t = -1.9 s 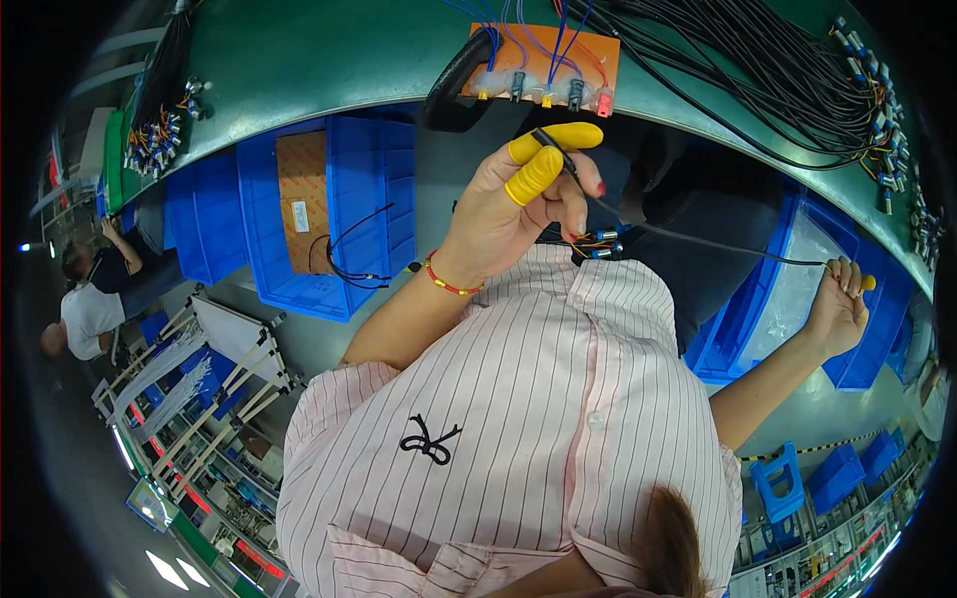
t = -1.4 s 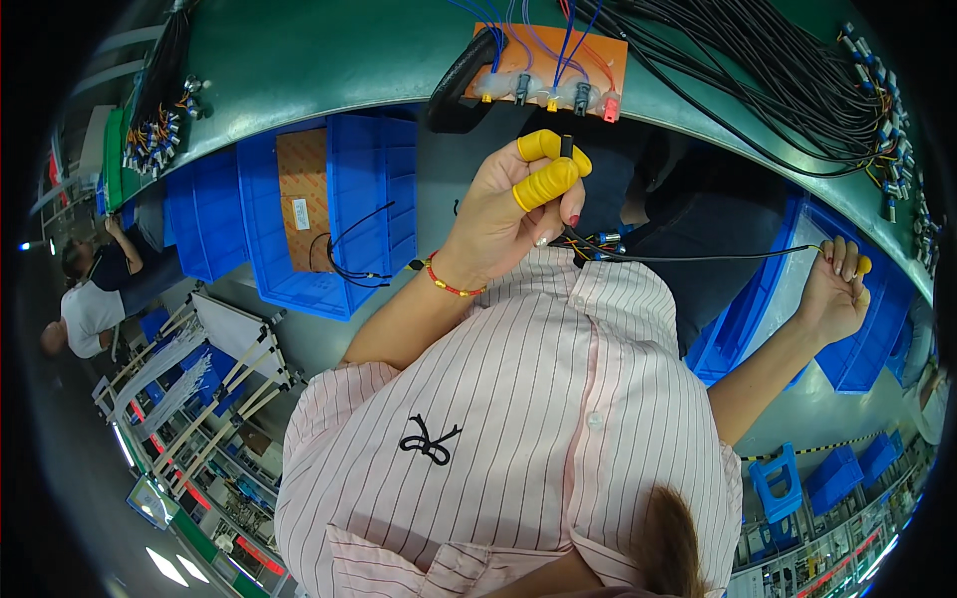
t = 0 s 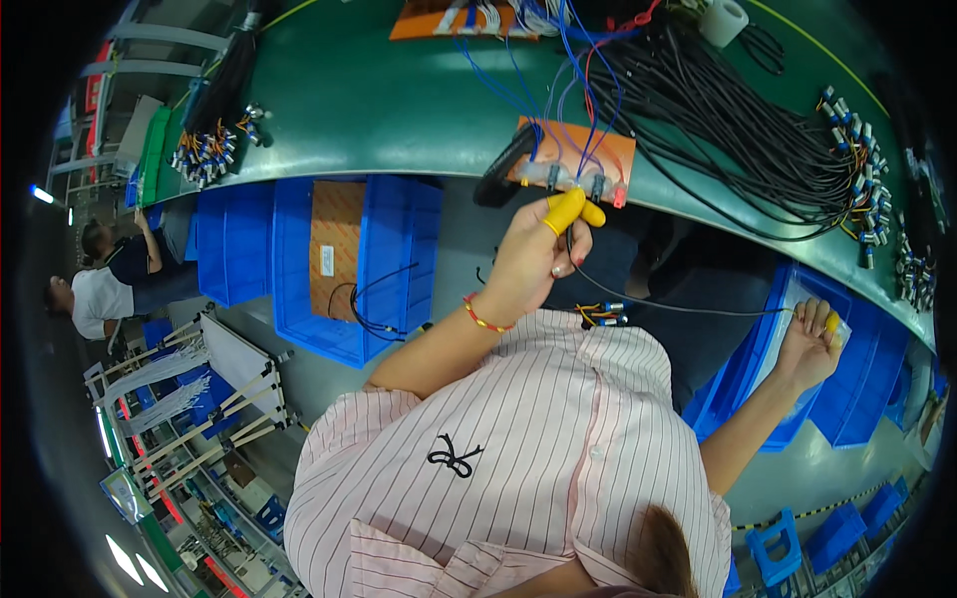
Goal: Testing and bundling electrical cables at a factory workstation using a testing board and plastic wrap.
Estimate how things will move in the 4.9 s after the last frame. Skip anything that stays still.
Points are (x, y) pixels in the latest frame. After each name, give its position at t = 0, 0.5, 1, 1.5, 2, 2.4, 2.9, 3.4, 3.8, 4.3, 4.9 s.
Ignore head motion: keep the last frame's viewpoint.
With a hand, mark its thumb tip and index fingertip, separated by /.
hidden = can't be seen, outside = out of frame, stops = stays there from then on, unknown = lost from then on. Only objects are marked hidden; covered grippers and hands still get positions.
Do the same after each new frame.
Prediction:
black cable with metal connector: (667, 308) (694, 332) (767, 230) hidden hidden hidden hidden hidden hidden hidden hidden
black cable with metal connector: hidden hidden hidden (566, 303) (609, 286) (680, 278) (676, 276) (653, 316) (650, 314) (639, 329) (647, 325)
left hand: (570, 195)/(597, 221) (594, 258)/(608, 283) (659, 225)/(676, 200) (583, 311)/(590, 294) (623, 300)/(632, 284) (572, 256)/(581, 239) (559, 225)/(598, 209) (566, 227)/(588, 224) (573, 222)/(577, 215) (556, 211)/(580, 210) (564, 197)/(591, 210)
right hand: (832, 334)/(828, 340) (845, 350)/(840, 351) (914, 276)/(912, 239) (864, 173)/(876, 150) (678, 294)/(672, 277) (855, 342)/(856, 320) (828, 352)/(829, 341) (811, 320)/(807, 318) (803, 310)/(797, 304) (800, 307)/(793, 296) (810, 320)/(802, 328)

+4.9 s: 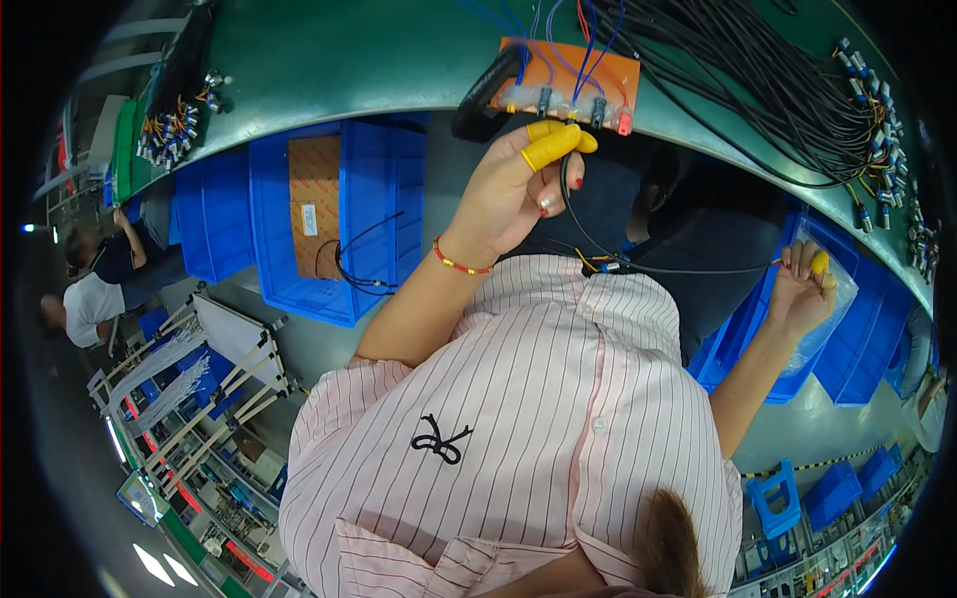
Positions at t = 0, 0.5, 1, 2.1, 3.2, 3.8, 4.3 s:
black cable with metal connector: (655, 271) (671, 278) (740, 256) hidden hidden hidden hidden
black cable with metal connector: hidden hidden hidden (557, 250) (684, 211) (657, 252) (651, 270)
left hand: (556, 128)/(588, 142) (579, 163)/(596, 186) (666, 97)/(690, 81) (578, 261)/(581, 247) (532, 140)/(575, 127) (549, 155)/(583, 156) (547, 140)/(582, 149)
right hand: (825, 274)/(816, 281) (832, 278)/(821, 284) (896, 323)/(897, 311) unknown

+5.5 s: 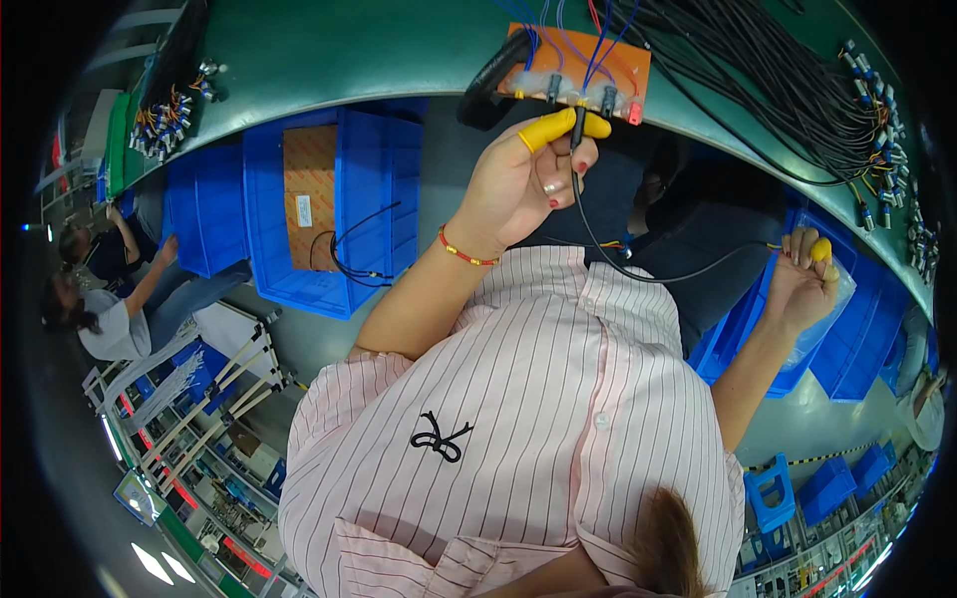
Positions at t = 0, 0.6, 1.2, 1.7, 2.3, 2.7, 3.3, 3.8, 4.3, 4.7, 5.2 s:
black cable with metal connector: (661, 280) (683, 319) (778, 170) (750, 150) (754, 146) hidden hidden hidden hidden hidden hidden
black cable with metal connector: (565, 242) (565, 242) (565, 242) (555, 233) (576, 221) (615, 211) (688, 186) (690, 200) (689, 213) (673, 247) (666, 243)
left hand: (554, 109)/(595, 131) (599, 214)/(606, 242) (697, 115)/(706, 65) (594, 247)/(597, 231) (615, 231)/(616, 218) (654, 218)/(655, 197) (567, 177)/(569, 157) (565, 171)/(586, 151) (574, 159)/(612, 140) (571, 152)/(602, 151) (564, 133)/(589, 133)
right hand: (826, 267)/(817, 270) (843, 287)/(834, 290) (922, 287)/(928, 258) (923, 202)/(918, 175) (909, 150)/(900, 120) (706, 211)/(712, 171) (861, 261)/(860, 242) (845, 298)/(847, 277) (831, 280)/(830, 271) (826, 267)/(822, 263) (823, 257)/(816, 247)

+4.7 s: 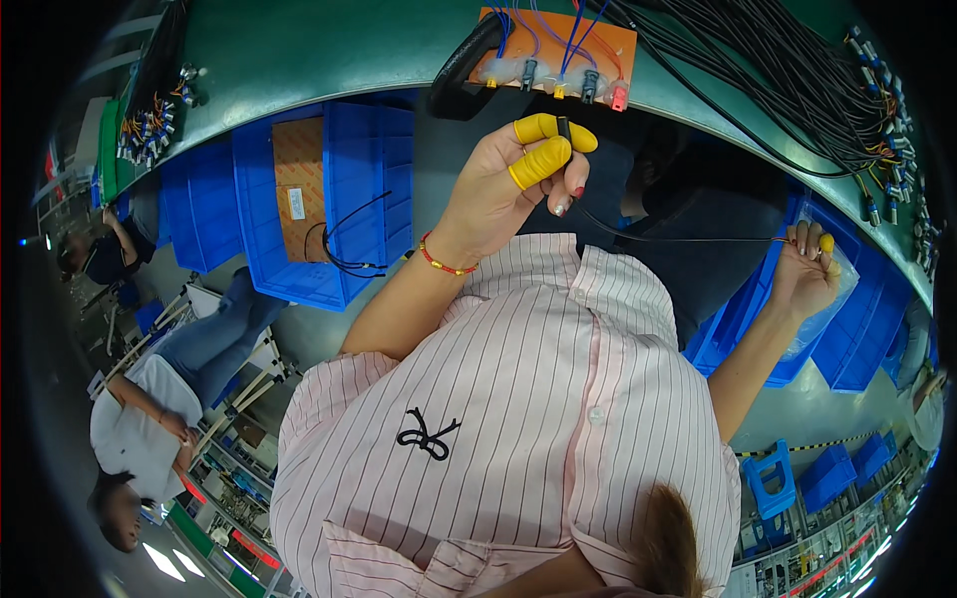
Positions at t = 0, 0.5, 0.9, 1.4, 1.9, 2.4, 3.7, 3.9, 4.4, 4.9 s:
black cable with metal connector: (665, 239) (657, 234) (649, 242) (657, 258) (673, 263) (668, 244) (628, 341) (668, 331) (702, 293) (848, 201)
left hand: (553, 140)/(588, 139) (546, 120)/(574, 119) (536, 108)/(570, 113) (542, 106)/(575, 113) (552, 102)/(579, 123) (551, 117)/(575, 133) (555, 250)/(543, 204) (578, 289)/(558, 248) (602, 290)/(592, 261) (663, 41)/outside
right hand: (829, 261)/(825, 256) (826, 252)/(819, 240) (823, 244)/(817, 238) (832, 265)/(822, 272) (835, 278)/(826, 285) (833, 280)/(823, 284) (826, 337)/(827, 315) (824, 331)/(829, 300) (826, 311)/(829, 283) (917, 295)/(922, 273)

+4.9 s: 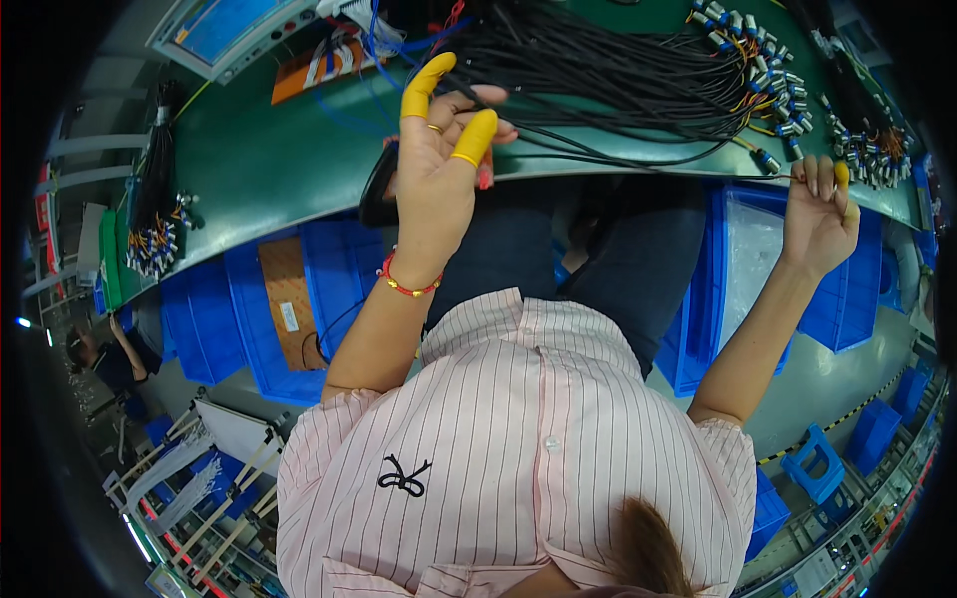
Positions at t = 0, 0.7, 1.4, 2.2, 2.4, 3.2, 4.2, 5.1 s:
black cable with metal connector: (643, 164) (645, 145) hidden hidden hidden hidden hidden hidden
large bundle of black cables: (628, 78) (637, 88) (636, 85) (645, 93) (646, 94) hidden hidden outside
left hand: (494, 124)/(459, 71) (602, 134)/(587, 76) (576, 115)/(584, 76) (543, 108)/(549, 84) (561, 111)/(571, 88) (625, 130)/(655, 95) unknown
right hand: (843, 205)/(838, 181) (795, 83)/(785, 62) (629, 117)/(618, 57) (634, 119)/(620, 76) (634, 120)/(622, 79) unknown

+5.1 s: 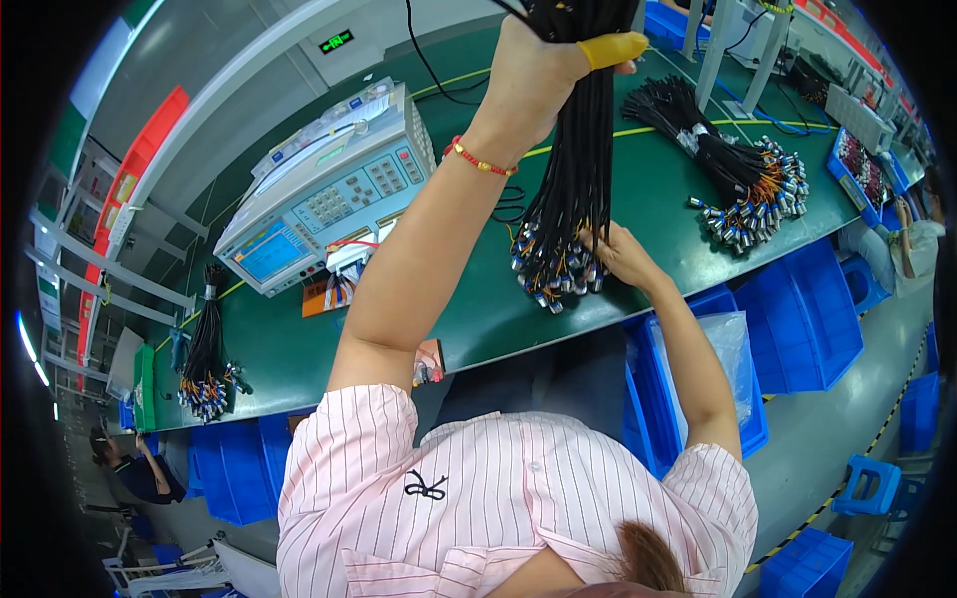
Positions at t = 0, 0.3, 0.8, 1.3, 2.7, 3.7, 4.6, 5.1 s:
large bundle of black cables: (580, 135) (583, 144) (583, 161) (576, 167) (579, 181) (573, 169) (578, 194) (597, 205)
left hand: (643, 44)/(633, 24) (638, 70)/(630, 50) (654, 93)/(637, 70) (655, 107)/(641, 80) (658, 130)/(641, 90) (642, 122)/(633, 76) (630, 188)/(628, 164) (631, 196)/(623, 165)
right hand: (588, 241)/(585, 228) (677, 97)/(685, 32) outside outside (609, 15)/(565, 4) (573, 177)/(597, 94) (638, 228)/(658, 191) (604, 199)/(644, 149)

